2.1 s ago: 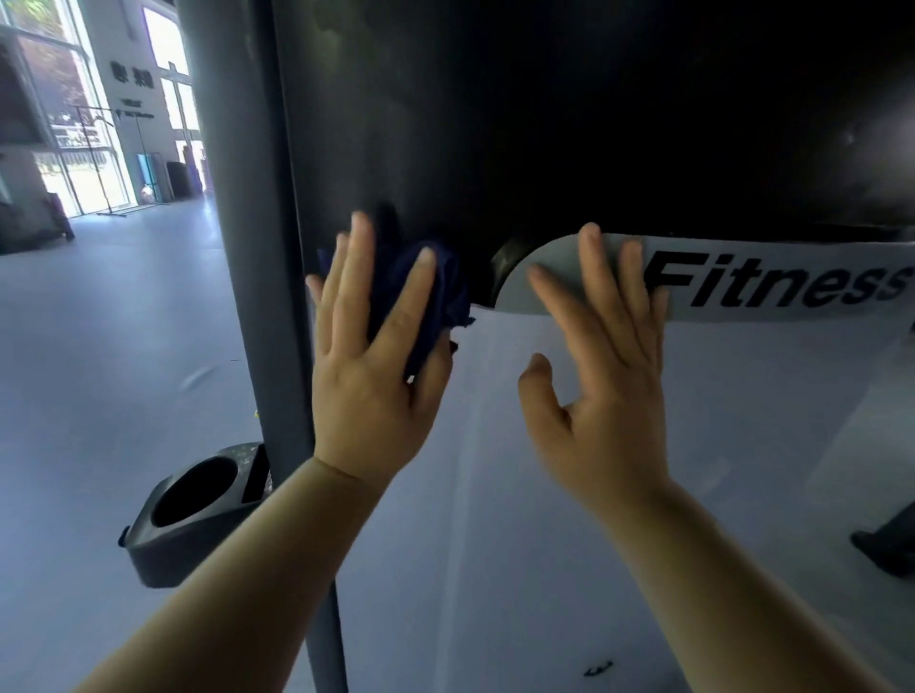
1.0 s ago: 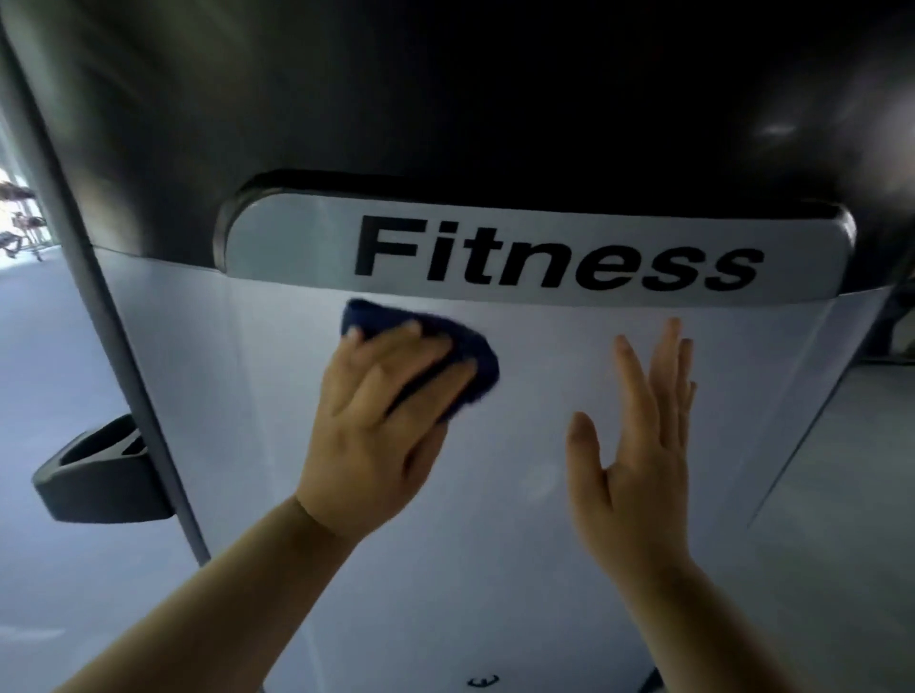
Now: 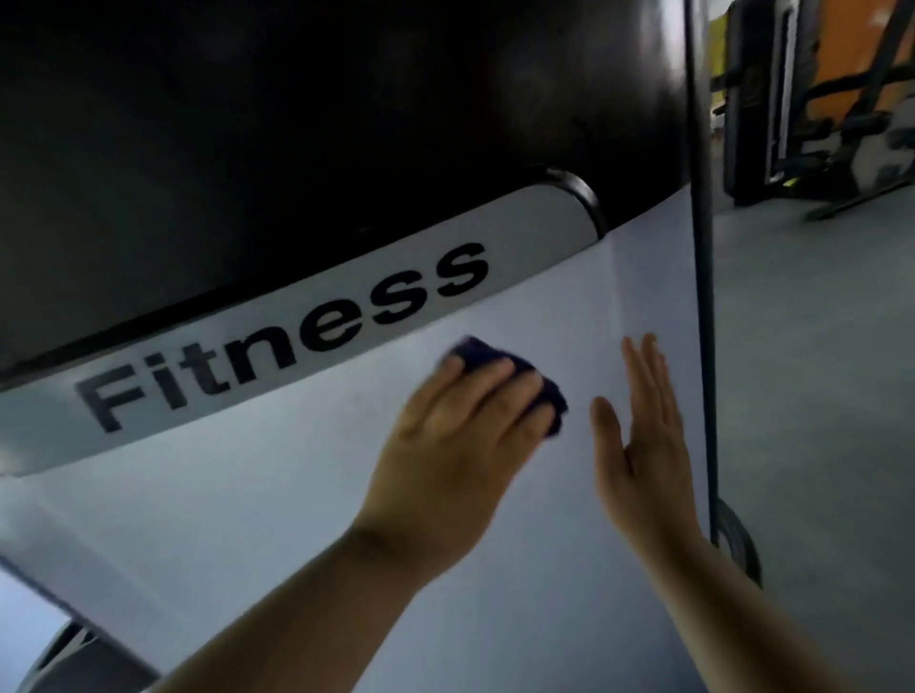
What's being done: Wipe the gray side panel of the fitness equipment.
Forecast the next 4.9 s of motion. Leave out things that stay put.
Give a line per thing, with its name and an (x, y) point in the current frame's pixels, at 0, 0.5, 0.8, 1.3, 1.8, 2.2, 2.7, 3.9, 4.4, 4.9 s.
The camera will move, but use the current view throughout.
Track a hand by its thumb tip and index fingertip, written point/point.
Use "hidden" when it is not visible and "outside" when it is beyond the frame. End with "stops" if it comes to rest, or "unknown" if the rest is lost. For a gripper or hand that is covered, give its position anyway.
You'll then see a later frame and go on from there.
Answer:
dark blue cloth: (508, 383) (609, 326) (655, 393) (670, 365) (692, 345) (677, 315) (687, 370) (673, 409) (662, 421) (610, 446)
left hand: (498, 411)/(526, 388) (594, 367)/(609, 338) (646, 377)/(648, 313) (533, 300)/(549, 265) (541, 315)/(549, 278) (544, 307)/(552, 272) (561, 340)/(565, 302) (545, 438)/(555, 392) (537, 485)/(540, 439) (532, 499)/(528, 440)
right hand: (599, 399)/(628, 336) (639, 418)/(666, 365) (651, 423)/(690, 365) (667, 363)/(664, 344) (687, 338)/(673, 327) (682, 319)/(687, 281) (685, 374)/(690, 338) (663, 408)/(658, 375) (655, 425)/(641, 402) (609, 456)/(595, 425)

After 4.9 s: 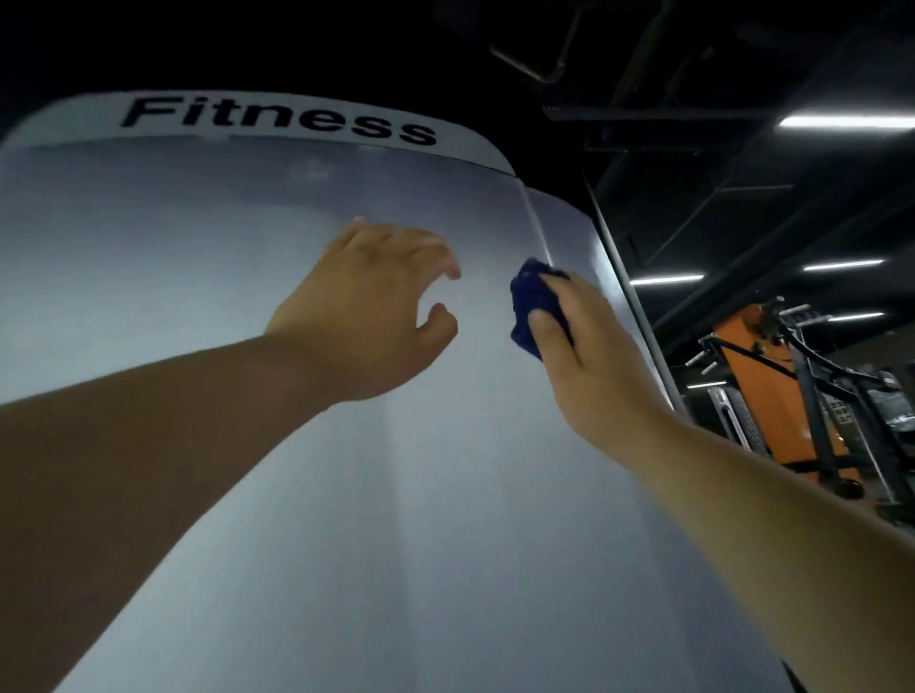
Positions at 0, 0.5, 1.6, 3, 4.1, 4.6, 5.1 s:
dark blue cloth: (539, 306) (483, 298) (338, 192) (81, 199) outside outside outside
left hand: (446, 301)/(452, 273) (337, 320)/(352, 281) (74, 345)/(111, 296) (54, 184)/(86, 130) outside outside outside
right hand: (537, 305)/(519, 270) (477, 305)/(447, 266) (332, 190)/(326, 172) (181, 203)/(139, 181) outside outside outside

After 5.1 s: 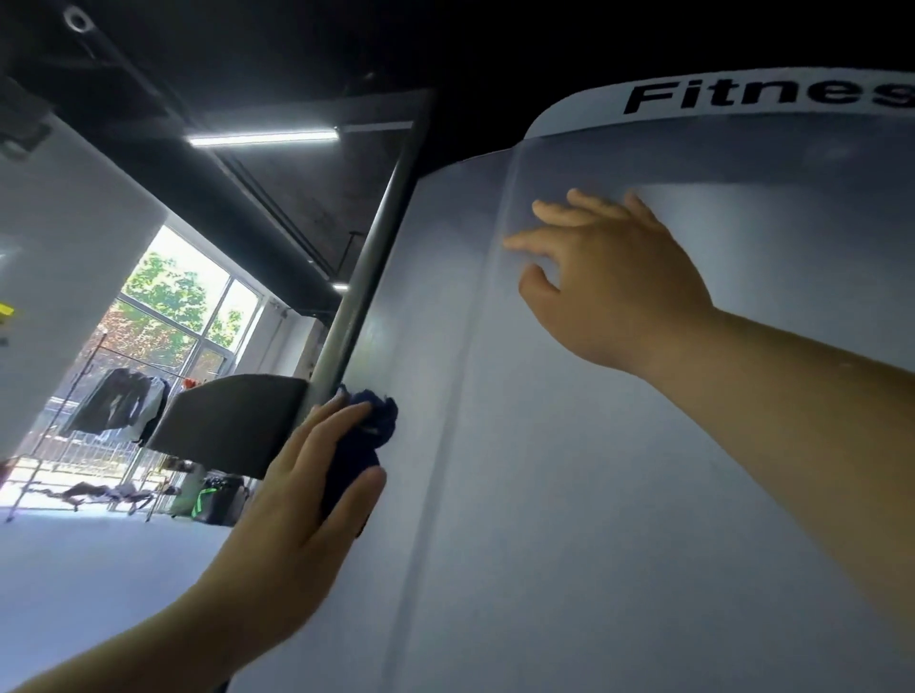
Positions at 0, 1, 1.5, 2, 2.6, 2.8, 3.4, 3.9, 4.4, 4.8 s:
dark blue cloth: (355, 446) (646, 403) (892, 445) outside outside outside outside outside outside outside
left hand: (386, 478)/(387, 404) (668, 461)/(684, 386) (878, 503)/outside outside outside (876, 247)/(890, 200) (856, 300)/(854, 236) (873, 306)/(850, 248) outside outside
right hand: (529, 253)/(500, 225) (804, 316)/(739, 268) outside outside outside outside outside outside outside outside

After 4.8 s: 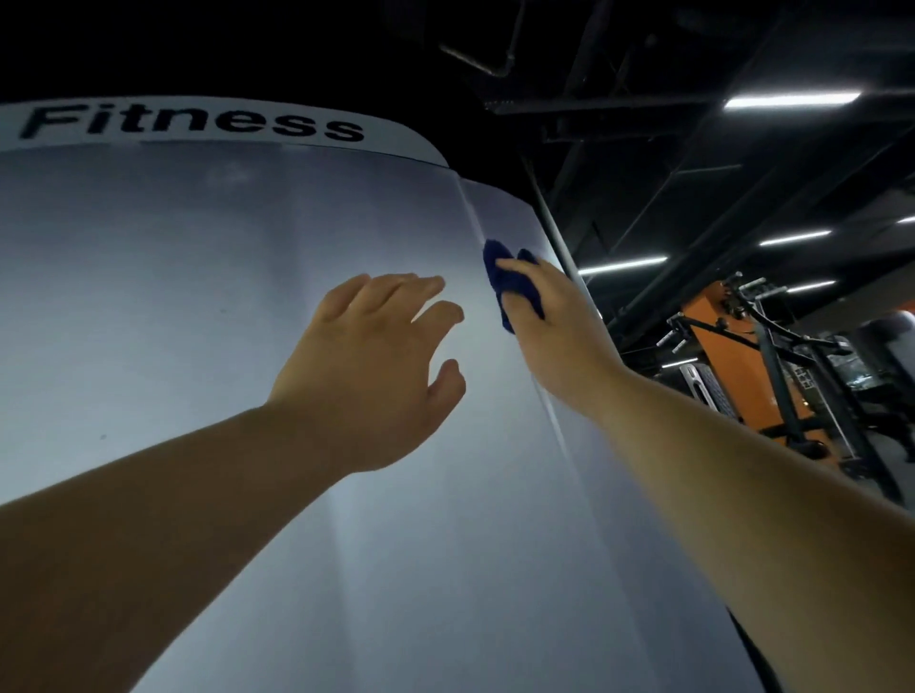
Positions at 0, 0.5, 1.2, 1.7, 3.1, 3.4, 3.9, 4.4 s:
dark blue cloth: (513, 283) (552, 313) (587, 347) (531, 376) (341, 440) (345, 320) (237, 380) (156, 443)
left hand: (454, 362)/(445, 322) (458, 359)/(444, 322) (456, 362)/(445, 318) (425, 370)/(444, 350) (81, 450)/(119, 375) (28, 460)/(71, 383) (57, 610)/(60, 432) (124, 501)/(169, 402)
right hand: (509, 283)/(493, 250) (543, 319)/(530, 305) (586, 332)/(568, 341) (510, 380)/(492, 342) (323, 471)/(307, 400) (334, 321)/(316, 283) (208, 430)/(241, 294) (87, 637)/(120, 322)

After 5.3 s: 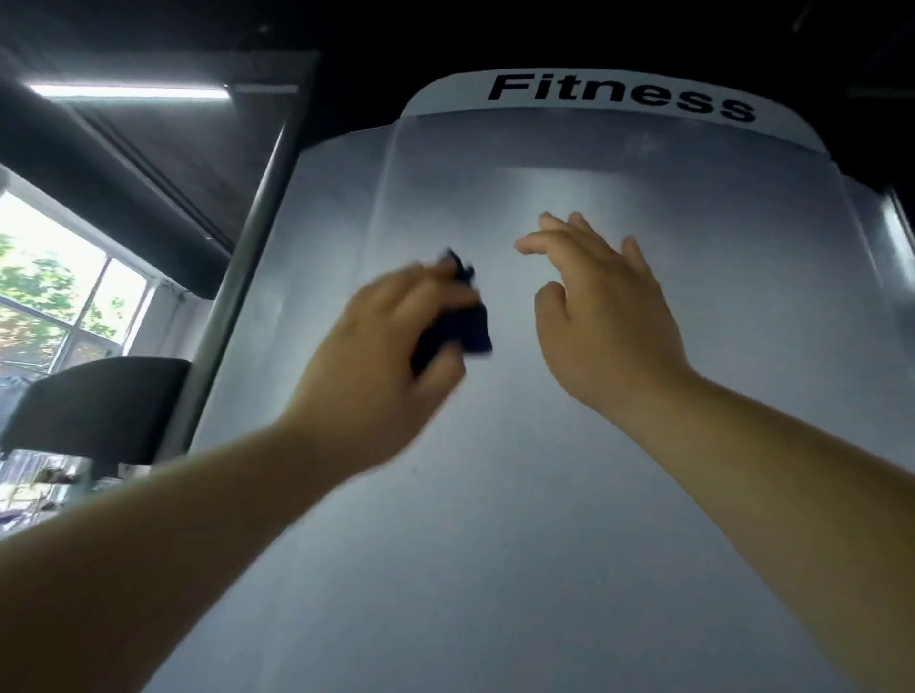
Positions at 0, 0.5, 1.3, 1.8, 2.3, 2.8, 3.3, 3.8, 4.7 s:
dark blue cloth: (452, 317) (313, 331) (202, 473) (189, 497) (220, 576) (304, 555) (401, 418) (548, 446) (686, 489)
left hand: (454, 348)/(478, 296) (337, 324)/(334, 300) (277, 488)/(253, 432) (237, 502)/(214, 438) (270, 590)/(259, 495) (341, 601)/(350, 501) (431, 456)/(406, 381) (579, 478)/(562, 398) (747, 329)/(752, 328)
right hand: (560, 279)/(517, 236) (404, 321)/(407, 259) (375, 370)/(387, 314) (378, 372)/(389, 312) (375, 374)/(385, 310) (407, 359)/(392, 322) (586, 388)/(550, 345) (791, 495)/(752, 415) (675, 536)/(675, 439)

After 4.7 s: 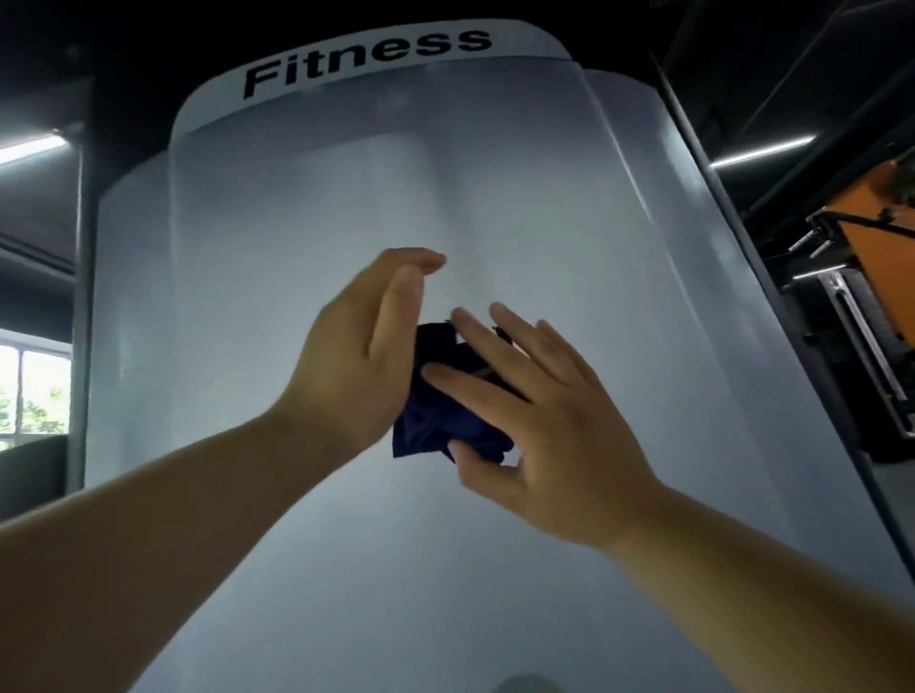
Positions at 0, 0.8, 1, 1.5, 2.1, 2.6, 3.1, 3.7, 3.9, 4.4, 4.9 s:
dark blue cloth: (452, 394) (518, 308) (534, 411) (560, 372) (665, 296) (675, 289) (697, 289) (723, 274) (790, 368) (807, 373) (805, 369)
left hand: (408, 264)/(450, 254) (414, 310)/(424, 267) (415, 315)/(423, 270) (419, 320)/(424, 275) (492, 353)/(500, 323) (581, 335)/(580, 306) (579, 334)/(592, 307) (643, 352)/(641, 327) (643, 351)/(641, 323) (647, 347)/(644, 319) (656, 370)/(652, 349)
right hand: (452, 432)/(435, 359) (504, 318)/(493, 277) (518, 418)/(486, 383) (553, 383)/(522, 347) (656, 295)/(642, 256) (672, 283)/(661, 246) (692, 283)/(684, 249) (712, 271)/(706, 241) (769, 355)/(761, 332) (786, 345)/(791, 385) (790, 345)/(793, 381)

